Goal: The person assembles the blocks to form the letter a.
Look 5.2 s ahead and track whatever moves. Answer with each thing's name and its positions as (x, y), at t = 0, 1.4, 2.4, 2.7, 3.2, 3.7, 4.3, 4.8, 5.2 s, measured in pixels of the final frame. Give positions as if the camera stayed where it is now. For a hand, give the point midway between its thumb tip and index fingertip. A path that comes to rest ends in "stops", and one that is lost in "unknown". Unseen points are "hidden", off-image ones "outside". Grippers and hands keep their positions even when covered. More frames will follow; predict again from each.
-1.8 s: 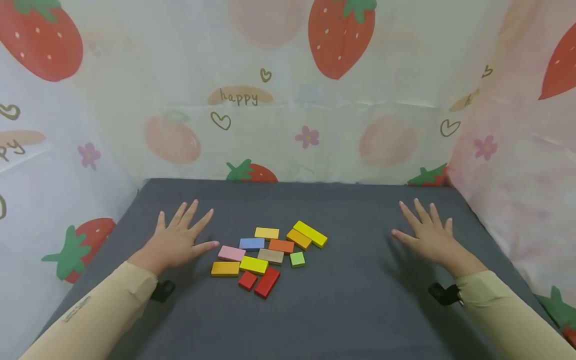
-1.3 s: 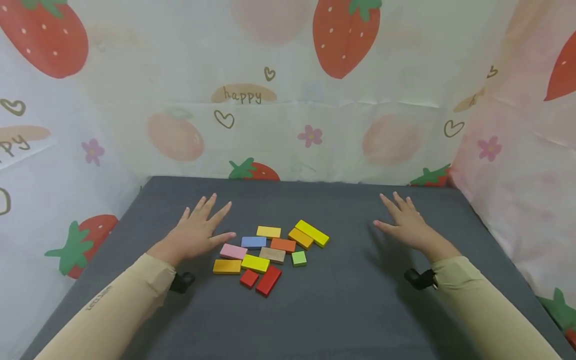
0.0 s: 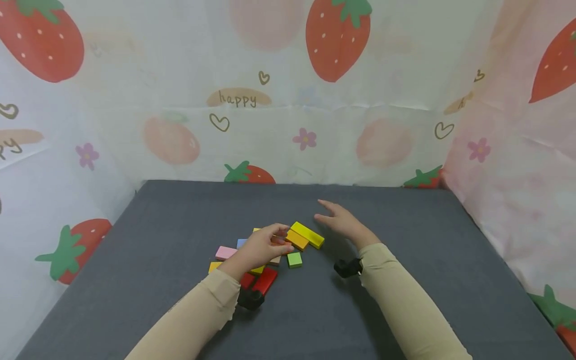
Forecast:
small green square block: (294, 260) (299, 263) (303, 267) (307, 271) (325, 266) (343, 266) (346, 269) stops
long bright yellow block: (308, 235) (305, 234) (308, 236) (311, 237) (329, 225) (342, 230) (343, 240) (346, 245) (347, 248)
left hand: (289, 234) (294, 260) (297, 262) (301, 263) (317, 260) (333, 259) (335, 260) (334, 265) (335, 267)
right hand: (311, 206) (304, 235) (305, 233) (308, 234) (326, 225) (338, 230) (339, 241) (341, 248) (342, 250)

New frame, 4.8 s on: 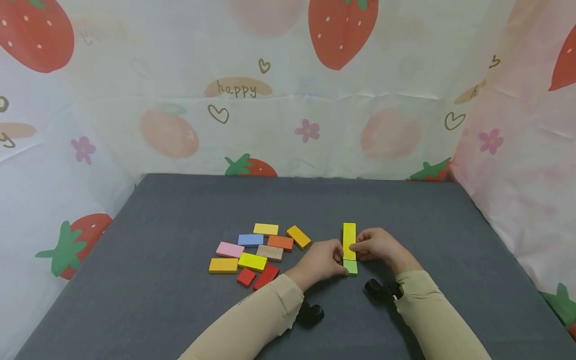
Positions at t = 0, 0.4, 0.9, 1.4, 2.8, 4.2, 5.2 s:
right hand: (344, 243) (346, 245) (346, 247) (348, 250) (345, 251) (346, 258) (348, 248)

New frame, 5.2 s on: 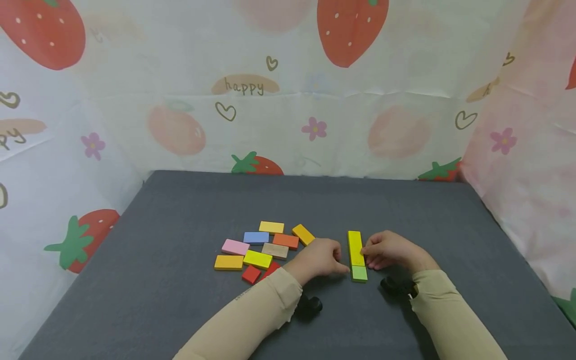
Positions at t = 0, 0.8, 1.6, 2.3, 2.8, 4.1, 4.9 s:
amber rectangular block: (303, 234) (305, 236) (307, 236) (310, 237) (314, 235) (334, 231) (336, 235)
left hand: (335, 261) (300, 229) (306, 229) (306, 232) (309, 230) (322, 226) (326, 228)

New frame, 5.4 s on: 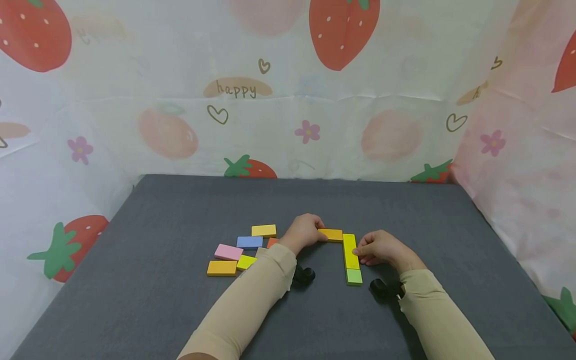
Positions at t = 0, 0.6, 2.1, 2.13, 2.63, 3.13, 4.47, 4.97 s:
red-orange rectangular block: (274, 242) (274, 242) (283, 249) (283, 249) (281, 243) (291, 229) (306, 232) (307, 235)
left hand: (320, 230) (308, 224) (280, 243) (280, 243) (280, 240) (290, 226) (302, 227) (303, 232)

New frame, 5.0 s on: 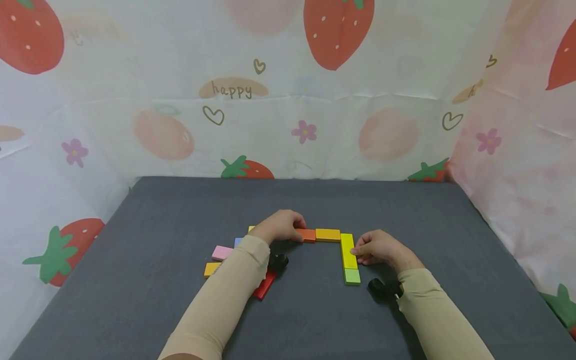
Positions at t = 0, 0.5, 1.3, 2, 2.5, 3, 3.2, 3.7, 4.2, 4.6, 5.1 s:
pale yellow rectangular block: hidden hidden (263, 233) (263, 233) (264, 232) (264, 232) (264, 232) (270, 227) (303, 240) (328, 270) (350, 294)
left hand: (301, 232) (300, 231) (285, 219) (263, 222) (264, 228) (264, 229) (265, 230) (271, 224) (300, 234) (322, 260) (339, 282)

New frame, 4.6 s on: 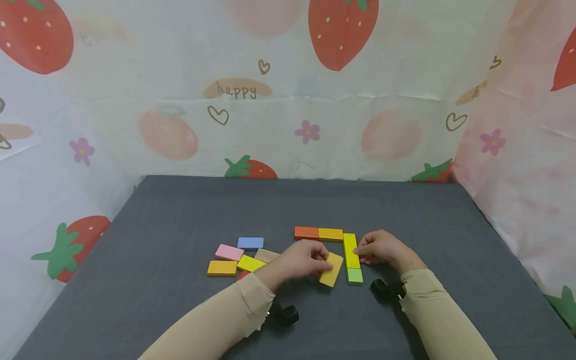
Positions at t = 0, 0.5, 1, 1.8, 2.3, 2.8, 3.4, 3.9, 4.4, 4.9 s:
pale yellow rectangular block: (331, 269) (352, 293) (359, 298) stops
left hand: (324, 260) (342, 281) (347, 288) (346, 295) (357, 301) (356, 300) (356, 297) (347, 284) (304, 254) (259, 231)

